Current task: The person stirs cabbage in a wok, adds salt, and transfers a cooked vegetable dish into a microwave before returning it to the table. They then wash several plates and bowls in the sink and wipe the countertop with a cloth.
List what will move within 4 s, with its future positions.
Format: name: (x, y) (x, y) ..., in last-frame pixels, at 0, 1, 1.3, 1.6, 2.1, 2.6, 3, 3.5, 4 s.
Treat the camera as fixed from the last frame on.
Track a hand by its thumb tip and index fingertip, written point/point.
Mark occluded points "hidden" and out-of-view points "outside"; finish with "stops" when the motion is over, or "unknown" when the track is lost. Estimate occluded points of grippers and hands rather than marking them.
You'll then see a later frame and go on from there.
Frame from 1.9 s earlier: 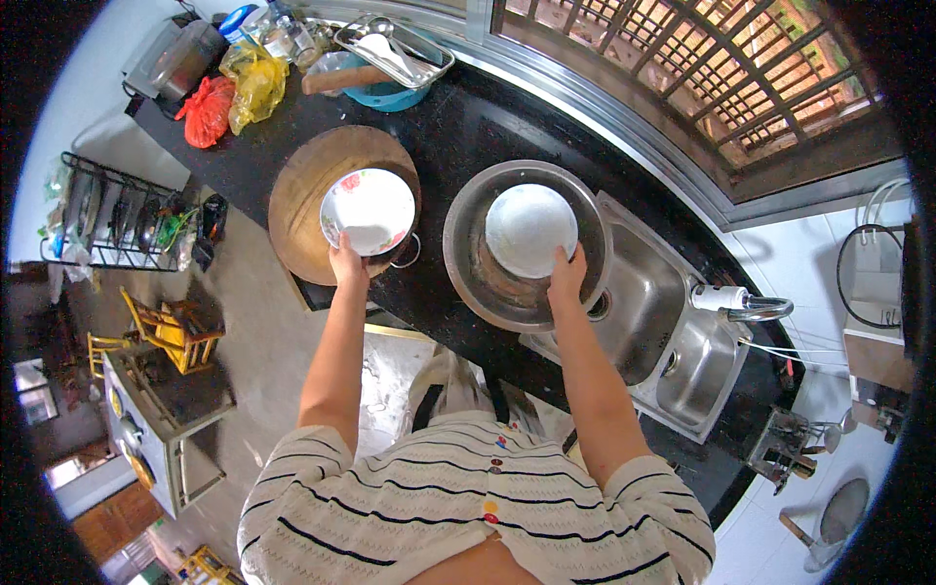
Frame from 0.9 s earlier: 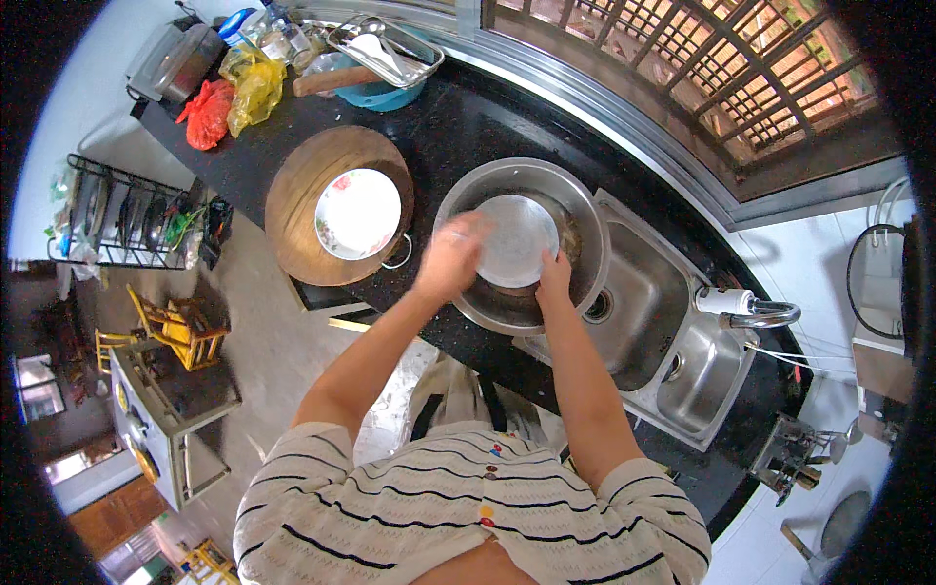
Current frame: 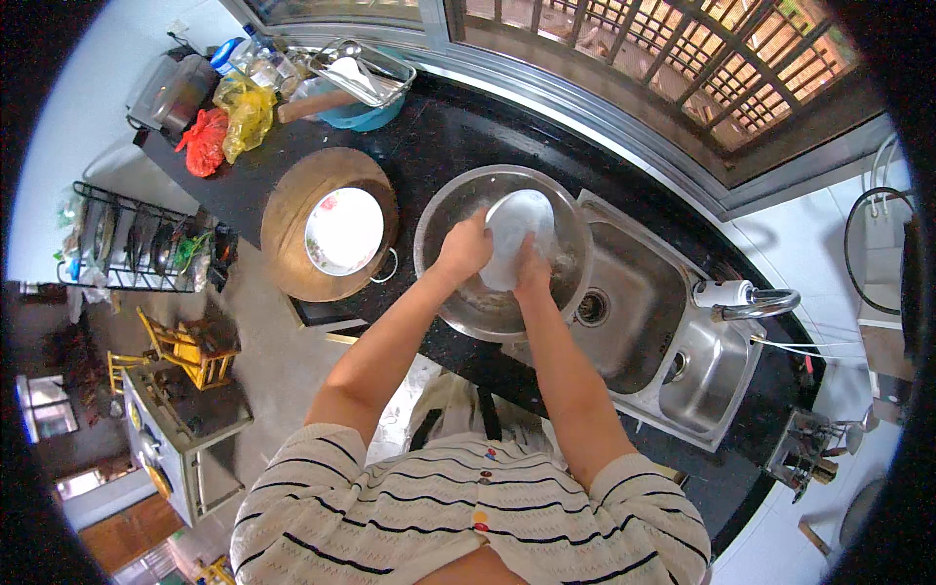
white plate with faint blue pattern: (516, 238) (509, 240) (503, 268) (491, 246) (478, 232) (489, 248) (499, 259) (548, 253) (530, 242)
left hand: (481, 231)/(486, 207) (469, 242)/(465, 229) (464, 298)/(477, 276) (472, 280)/(462, 261) (489, 259)/(480, 247) (482, 256)/(477, 240) (479, 217)/(484, 229) (472, 217)/(492, 229) (548, 245)/(554, 214)
right hand: (529, 237)/(525, 236) (561, 229)/(568, 227) (545, 246)/(540, 253) (563, 228)/(561, 225) (479, 216)/(495, 197) (505, 212)/(517, 211) (514, 248)/(526, 235) (563, 252)/(579, 253) (561, 240)/(562, 240)

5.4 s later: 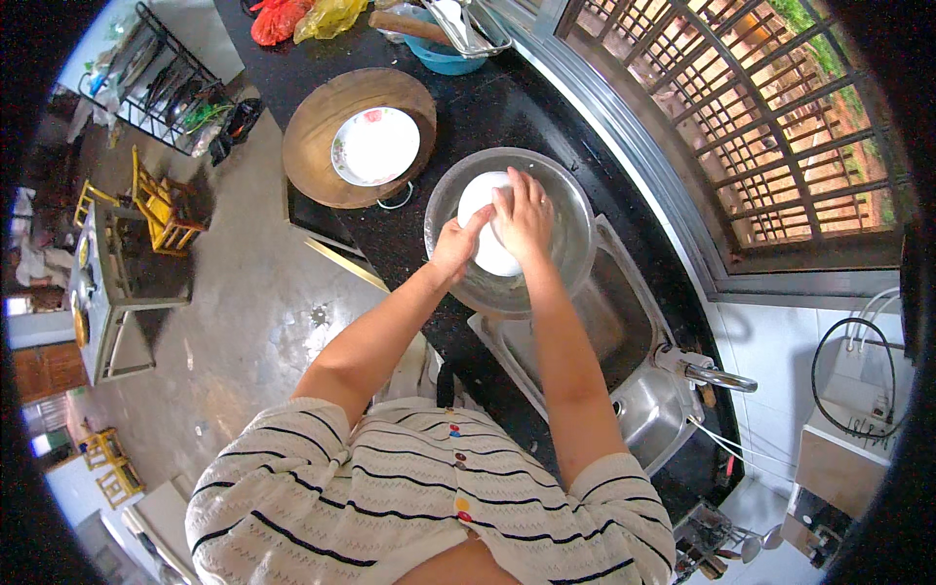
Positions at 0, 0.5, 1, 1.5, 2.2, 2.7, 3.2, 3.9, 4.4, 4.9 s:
white plate with faint blue pattern: (493, 222) (524, 234) (538, 235) (520, 236) (473, 200) (508, 225) (536, 253) (515, 214) (520, 209) (527, 204)
left hand: (486, 209)/(495, 212) (483, 203)/(495, 211) (563, 238)/(575, 233) (522, 221)/(515, 208) (489, 218)/(478, 209) (512, 233)/(506, 215) (529, 285)/(537, 267) (539, 240)/(549, 212) (488, 206)/(490, 185) (483, 214)/(507, 189)
right hand: (501, 191)/(518, 172) (561, 229)/(566, 219) (575, 242)/(578, 235) (559, 229)/(558, 224) (494, 198)/(488, 181) (558, 200)/(542, 206) (569, 238)/(547, 255) (550, 240)/(553, 234) (531, 231)/(528, 230) (561, 223)/(561, 216)

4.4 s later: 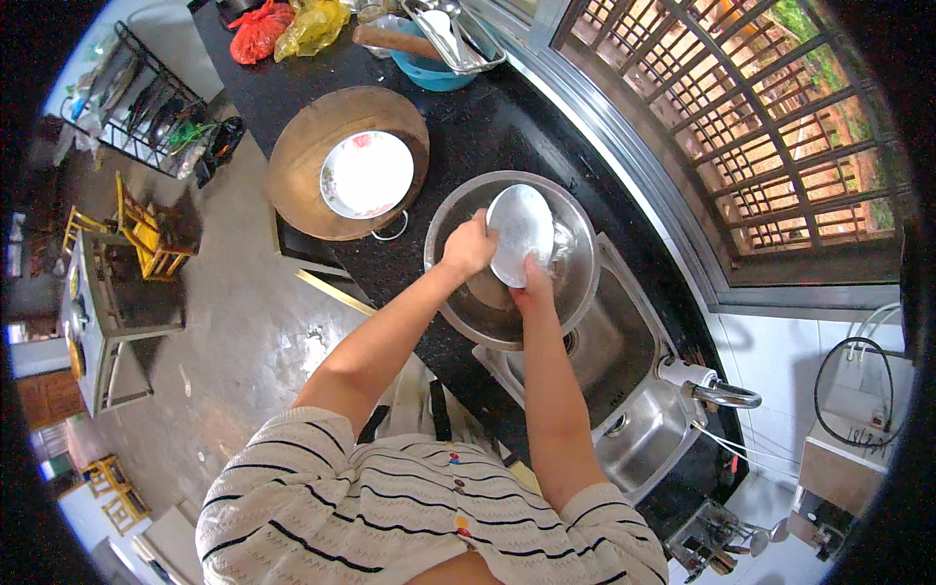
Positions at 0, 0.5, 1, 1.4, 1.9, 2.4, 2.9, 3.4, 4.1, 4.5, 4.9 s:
white plate with red flowers: (366, 174) (366, 174) (366, 174) (374, 181) (529, 239) (529, 277) (501, 247) (506, 243) (520, 247) (504, 240) (494, 251)
white plate with faint blue pattern: (519, 234) (528, 234) (386, 127) (290, 149) (322, 158) stops
left hand: (485, 231)/(485, 209) (483, 246)/(508, 219) (368, 164)/(356, 145) (295, 174)/(289, 166) (335, 190)/(344, 197) (437, 226)/(442, 230) (521, 254)/(518, 220) (523, 272)/(533, 239) (499, 280)/(497, 259) (504, 267)/(484, 251) (491, 259)/(481, 249)
right hand: (528, 252)/(525, 250) (559, 244)/(559, 236) (468, 185)/(476, 170) (421, 197)/(432, 188) (586, 263)/(590, 250) (567, 283)/(574, 285) (538, 264)/(536, 265) (539, 259)/(540, 262) (564, 246)/(562, 243) (520, 217)/(526, 205) (552, 235)/(542, 234)

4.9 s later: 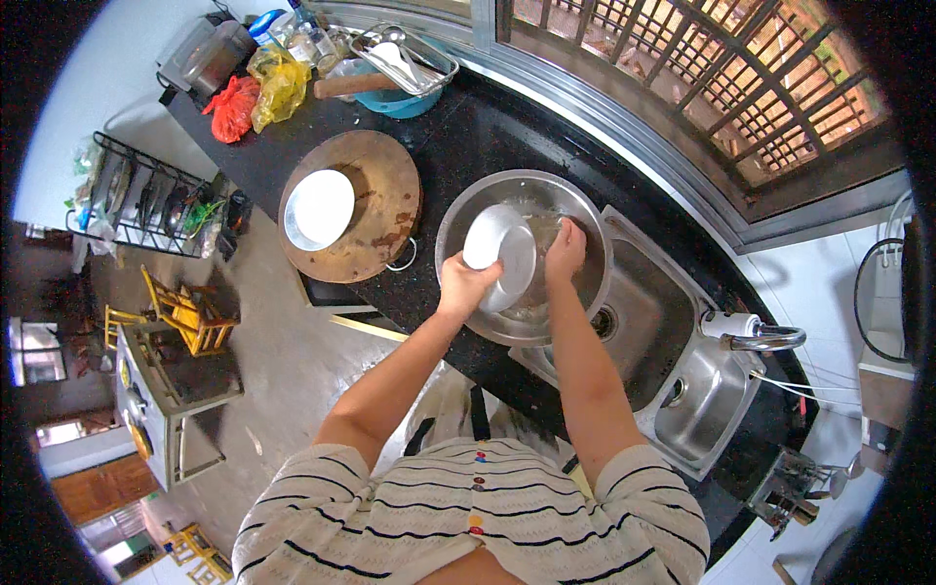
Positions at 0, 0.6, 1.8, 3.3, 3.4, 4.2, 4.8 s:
white plate with red flowers: (499, 256) (496, 246) (542, 264) (334, 213) (336, 214) outside outside
left hand: (502, 263)/(492, 256) (485, 243)/(486, 239) (521, 258)/(547, 263) (305, 214)/(302, 206) (309, 212)/(306, 201) outside outside
right hand: (562, 222)/(553, 223) (518, 240)/(529, 220) (605, 207)/(601, 212) (367, 230)/(381, 221) (373, 235)/(389, 227) outside outside

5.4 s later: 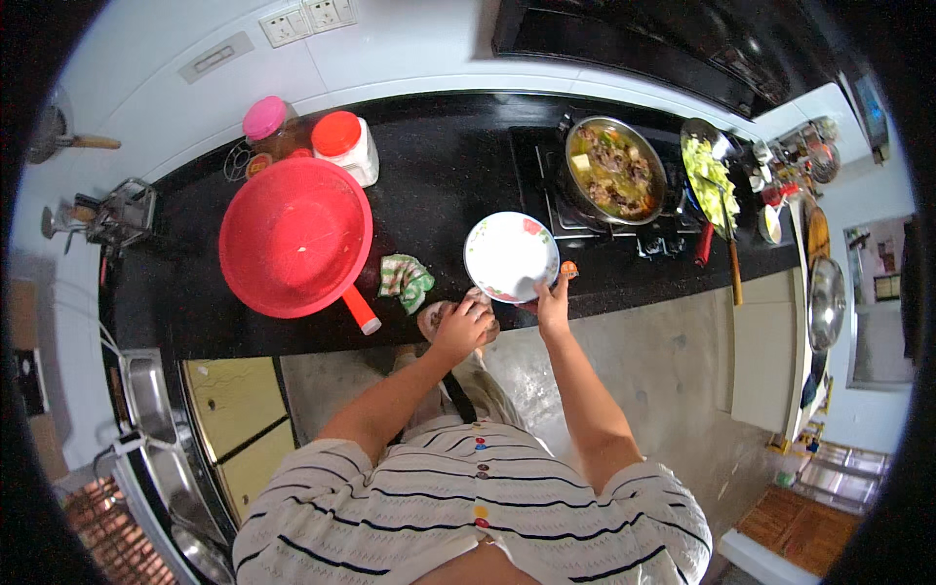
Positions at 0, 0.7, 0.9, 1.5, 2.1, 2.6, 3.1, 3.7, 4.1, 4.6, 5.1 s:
white plate with red flowers: (512, 257) (481, 229) (478, 227) (476, 229) (476, 229) (476, 229) (476, 229) (476, 229) (476, 229) (476, 229) hidden
pinkish-beige cloth: (456, 320) (435, 340) (425, 351) (317, 316) (234, 289) (264, 316) (213, 303) (206, 209) (239, 278) (202, 308) (129, 291)
red plastic colander: (295, 237) (295, 237) (295, 237) (320, 225) (293, 230) (239, 235) stops
orange-red plastic water scoop: (341, 288) (341, 288) (341, 288) (398, 286) (349, 252) (388, 249) stops
left hand: (484, 331)/(490, 316) (459, 344)/(462, 328) (449, 355)/(451, 340) (333, 323)/(322, 305) (244, 284)/(230, 274) (266, 338)/(256, 320) (198, 312)/(193, 305) (200, 218)/(194, 202) (231, 295)/(230, 276) (207, 331)/(196, 310) (131, 300)/(122, 295)
right hand: (536, 279)/(548, 268) (498, 252)/(510, 242) (498, 256)/(513, 247) (396, 308)/(404, 284) (386, 304)/(395, 285) (291, 352)/(279, 337) (243, 307)/(233, 296) (213, 208)/(214, 187) (254, 293)/(250, 270) (202, 333)/(196, 304) (131, 295)/(125, 282)

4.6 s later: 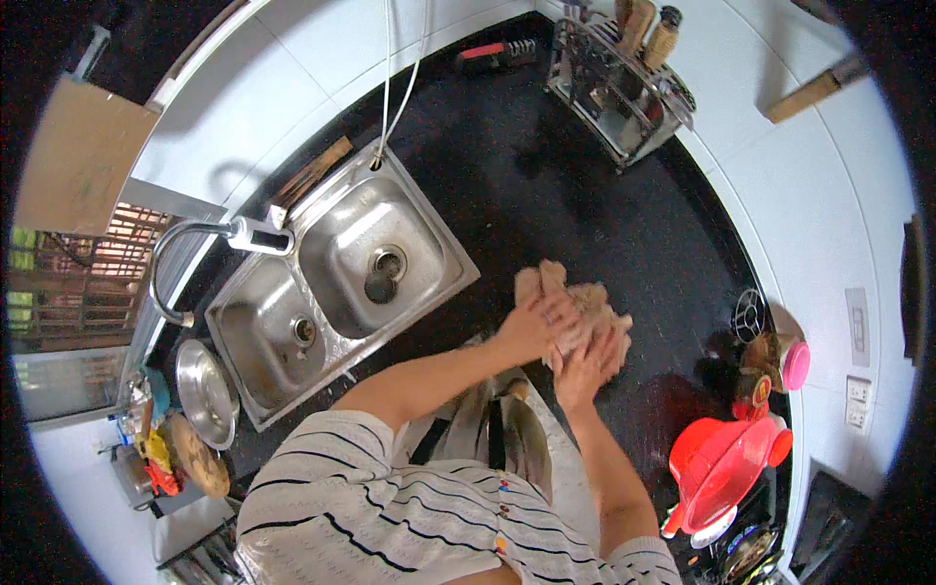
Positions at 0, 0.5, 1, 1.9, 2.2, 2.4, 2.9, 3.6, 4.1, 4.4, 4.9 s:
pinkish-beige cloth: (575, 314) (474, 99) (476, 116) (479, 273) (416, 334) (371, 368) (305, 373) (276, 434) (259, 405) (247, 383) (218, 396)
large steel basin: (206, 392) (206, 392) (206, 392) (206, 392) (206, 392) (206, 392) (206, 392) (206, 392) (206, 386) (199, 360) (183, 364)
left hand: (556, 343)/(574, 315) (473, 120)/(468, 96) (478, 141)/(476, 117) (490, 306)/(482, 279) (438, 366)/(426, 341) (396, 395)/(381, 374) (311, 377)/(300, 359) (266, 436)/(266, 433) (232, 411)/(236, 409) (222, 386)/(227, 384) (206, 454)/(198, 454)
right hand: (558, 349)/(592, 327) (481, 118)/(490, 95) (489, 121)/(498, 103) (485, 286)/(502, 259) (433, 353)/(441, 312) (394, 388)/(392, 345) (315, 360)/(321, 342) (302, 437)/(287, 436) (281, 405)/(263, 401) (263, 383)/(247, 375) (234, 437)/(224, 424)

